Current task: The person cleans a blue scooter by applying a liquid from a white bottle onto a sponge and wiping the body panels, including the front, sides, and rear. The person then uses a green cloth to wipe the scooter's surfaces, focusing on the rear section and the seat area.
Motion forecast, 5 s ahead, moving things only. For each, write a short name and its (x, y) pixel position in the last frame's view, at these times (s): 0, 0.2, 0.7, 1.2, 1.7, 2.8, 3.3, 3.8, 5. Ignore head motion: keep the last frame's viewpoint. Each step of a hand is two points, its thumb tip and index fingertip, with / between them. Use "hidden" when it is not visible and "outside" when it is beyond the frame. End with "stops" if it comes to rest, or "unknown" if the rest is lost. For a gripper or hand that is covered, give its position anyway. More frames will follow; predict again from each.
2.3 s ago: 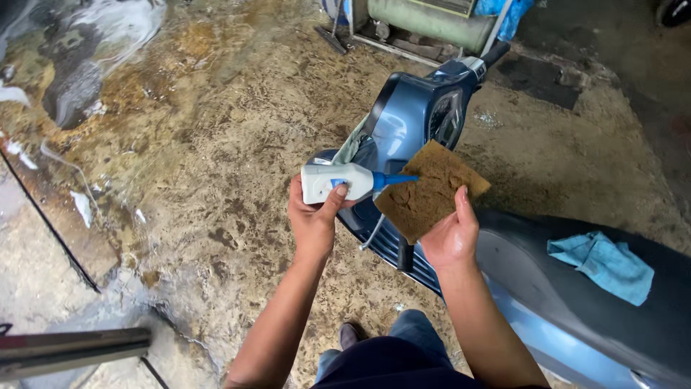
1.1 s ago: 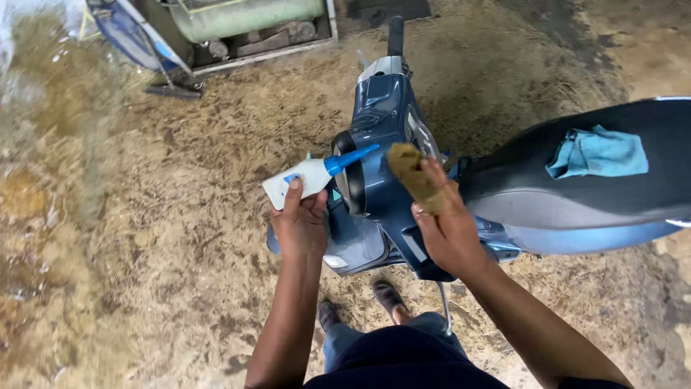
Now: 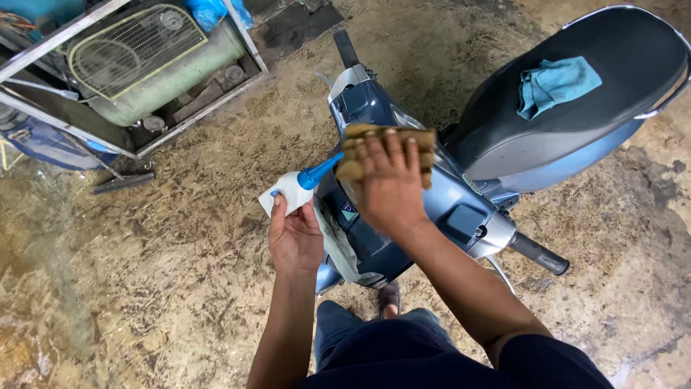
white bottle with blue nozzle: (294, 189) (290, 180) (292, 160) (297, 160) (295, 167) (283, 167) (301, 165) (306, 175) (408, 210)
brown sponge: (387, 155) (387, 182) (351, 169) (385, 224) (380, 233) (417, 177) (363, 111) (438, 153) (445, 161)
left hand: (276, 197)/(286, 186) (274, 185)/(284, 175) (275, 161)/(291, 155) (278, 158)/(297, 152) (277, 164)/(296, 157) (265, 166)/(282, 159) (282, 168)/(297, 158) (289, 180)/(302, 163) (402, 222)/(395, 207)
right hand: (359, 187)/(368, 148) (351, 206)/(360, 162) (318, 194)/(322, 165) (361, 226)/(384, 215) (405, 235)/(391, 217) (395, 188)/(426, 169) (360, 140)/(356, 115) (433, 187)/(415, 156) (438, 158)/(450, 169)

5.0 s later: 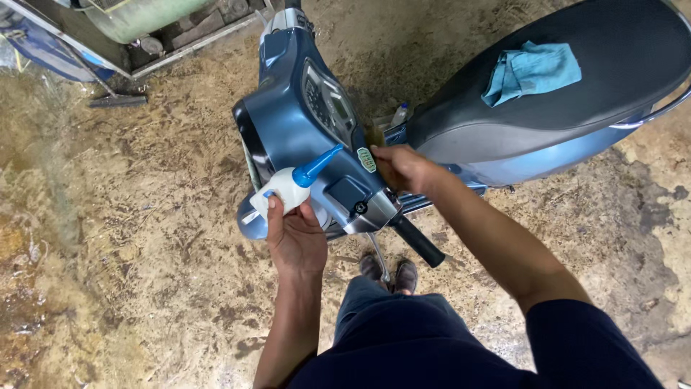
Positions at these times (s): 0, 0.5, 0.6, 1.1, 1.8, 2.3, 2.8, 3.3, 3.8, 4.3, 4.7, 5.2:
white bottle with blue nozzle: (287, 188) (319, 175) (327, 169) (356, 140) (356, 97) (367, 54) (388, 56) (405, 88) (385, 162) (364, 218) (356, 227) (351, 229)
brown sponge: (378, 151) (384, 126) (375, 90) (354, 84) (352, 61) (350, 47) hidden hidden hidden hidden hidden hidden
left hand: (270, 197)/(280, 183) (308, 181)/(312, 168) (315, 175)/(318, 162) (349, 149)/(349, 142) (351, 100)/(349, 98) (364, 58)/(358, 60) (386, 57)/(381, 62) (401, 93)/(400, 93) (385, 182)/(383, 175) (362, 223)/(361, 221) (352, 234)/(352, 228) (349, 237)/(348, 229)
right hand: (373, 147)/(380, 160) (376, 115)/(362, 127) (374, 102)/(357, 112) (355, 87)/(337, 102) (331, 43)/(320, 60) (346, 52)/(336, 59) (324, 51)/(316, 56) (313, 55)/(303, 65) (340, 114)/(333, 110) (331, 178)/(325, 163) (336, 176)/(333, 159) (355, 130)/(344, 136)

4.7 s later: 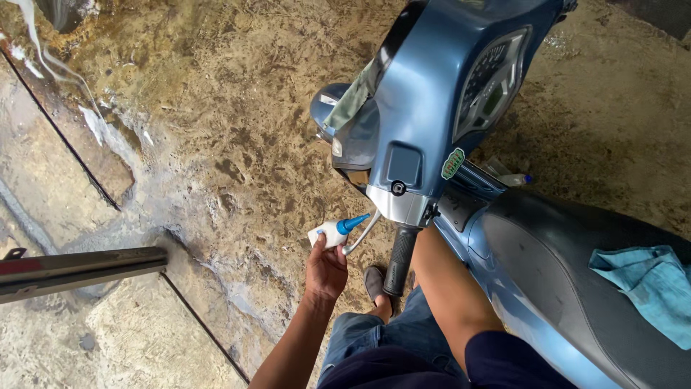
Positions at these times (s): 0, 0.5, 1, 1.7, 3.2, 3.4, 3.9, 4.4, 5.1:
white bottle with blue nozzle: (331, 232) (322, 230) (321, 226) (328, 201) (452, 193) (454, 206) (475, 252) (582, 332) outside
brown sponge: hidden hidden hidden (474, 165) (480, 135) (499, 119) (464, 195) (574, 363) outside
left hand: (321, 233)/(330, 228) (311, 234)/(323, 226) (309, 225)/(320, 214) (313, 208)/(329, 189) (431, 197)/(449, 181) (434, 210)/(458, 193) (458, 252)/(475, 237) (567, 331)/(586, 323) outside
right hand: (380, 174)/(395, 157) (440, 161)/(425, 153) (429, 160)/(413, 155) (479, 176)/(486, 141) (461, 164)/(464, 127) (478, 157)/(485, 125) (480, 202)/(454, 194) (617, 362)/(576, 340) outside

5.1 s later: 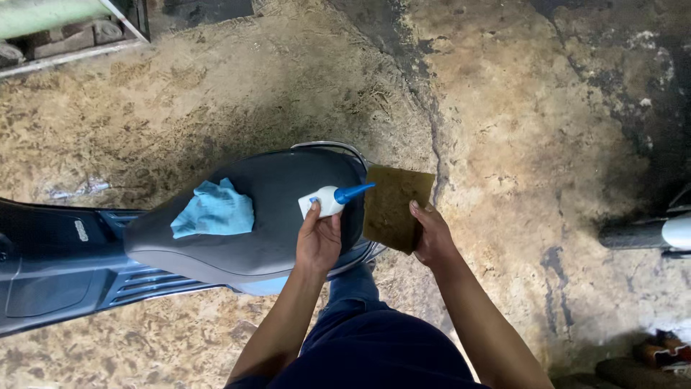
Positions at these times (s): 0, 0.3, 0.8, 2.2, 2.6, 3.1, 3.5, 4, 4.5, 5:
white bottle with blue nozzle: (326, 201) (353, 149) (398, 131) (231, 123) (161, 153) (80, 194) (144, 245) (164, 275) (157, 281) (149, 292)
brown sponge: (396, 207) (449, 124) (489, 34) outside outside outside (47, 214) (96, 285) (96, 264) (111, 296)
left hand: (315, 201)/(325, 194) (348, 153)/(338, 148) (384, 133)/(386, 132) (235, 132)/(234, 135) (166, 160)/(165, 165) (89, 200)/(91, 203) (155, 246)/(153, 250) (172, 275)/(169, 280) (164, 282)/(160, 287) (154, 294)/(155, 296)
right hand: (414, 202)/(398, 192) (445, 143)/(431, 139) (467, 74)/(442, 82) (200, 50)/(194, 66) (99, 88)/(96, 100) (31, 152)/(31, 163) (102, 235)/(112, 240) (130, 296)/(126, 305) (131, 276)/(133, 285) (132, 309)/(128, 313)

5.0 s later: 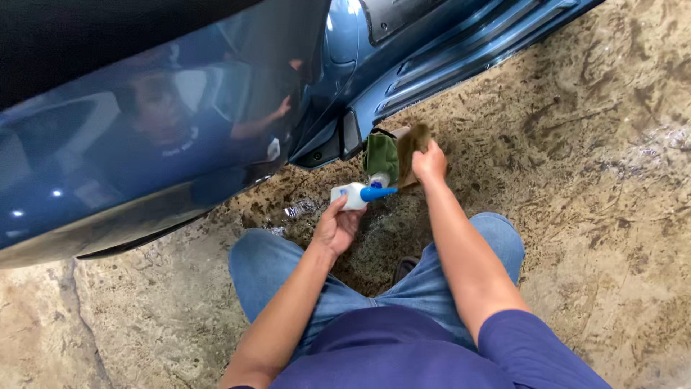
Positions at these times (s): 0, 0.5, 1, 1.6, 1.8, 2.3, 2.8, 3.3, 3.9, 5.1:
white bottle with blue nozzle: (353, 196) (367, 160) (393, 150) (394, 170) (392, 174) (377, 160) stops
brown sponge: (411, 153) (351, 122) (351, 122) (351, 122) (351, 122) (351, 122) (351, 122) (351, 122) (351, 122) hidden
green cloth with grey backing: (380, 155) (380, 155) (380, 155) (362, 142) (361, 147) (353, 149) (351, 157) (321, 156) (275, 165) (183, 134)
left hand: (343, 197)/(352, 192) (359, 156)/(366, 158) (383, 145)/(383, 159) (370, 151)/(359, 147) (363, 162)/(352, 155) (357, 158)/(352, 158) (363, 174)/(354, 158) (328, 171)/(328, 163) (298, 189)/(301, 184) (290, 126)/(307, 126)
right hand: (416, 151)/(423, 143) (378, 171)/(380, 141) (408, 143)/(407, 142) (395, 166)/(399, 161) (396, 169)/(402, 164) (377, 168)/(374, 162) (355, 183)/(360, 159) (355, 175)/(366, 159) (348, 181)/(364, 149) (325, 160)/(301, 133)

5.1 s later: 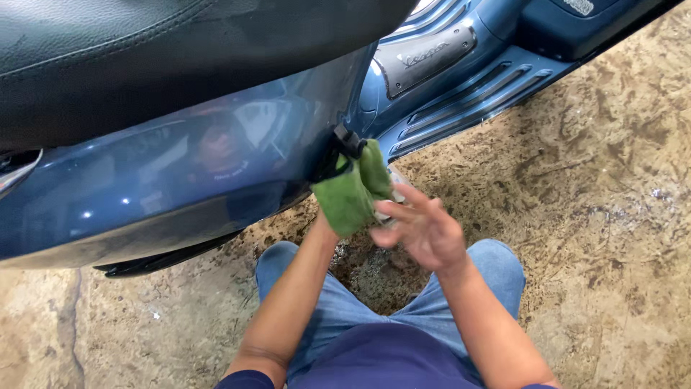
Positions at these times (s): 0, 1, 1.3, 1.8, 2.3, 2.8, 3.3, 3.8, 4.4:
green cloth with grey backing: (352, 189) (357, 207) (349, 203) (361, 196) (394, 211) (392, 216) (338, 232) (319, 252) (326, 259)
left hand: (356, 168)/(369, 168) (346, 210)/(369, 201) (358, 207)/(356, 191) (343, 203)/(372, 190) (351, 217)/(346, 192) (353, 212)/(353, 183) (280, 213)/(280, 192) (202, 244)/(216, 251) (238, 307)/(239, 286)
right hand: (418, 202)/(387, 177) (339, 297)/(360, 217) (397, 271)/(358, 218) (390, 216)/(393, 201) (489, 164)/(488, 161) (424, 146)/(424, 140) (387, 246)/(379, 206) (409, 241)/(402, 224) (447, 180)/(441, 180)

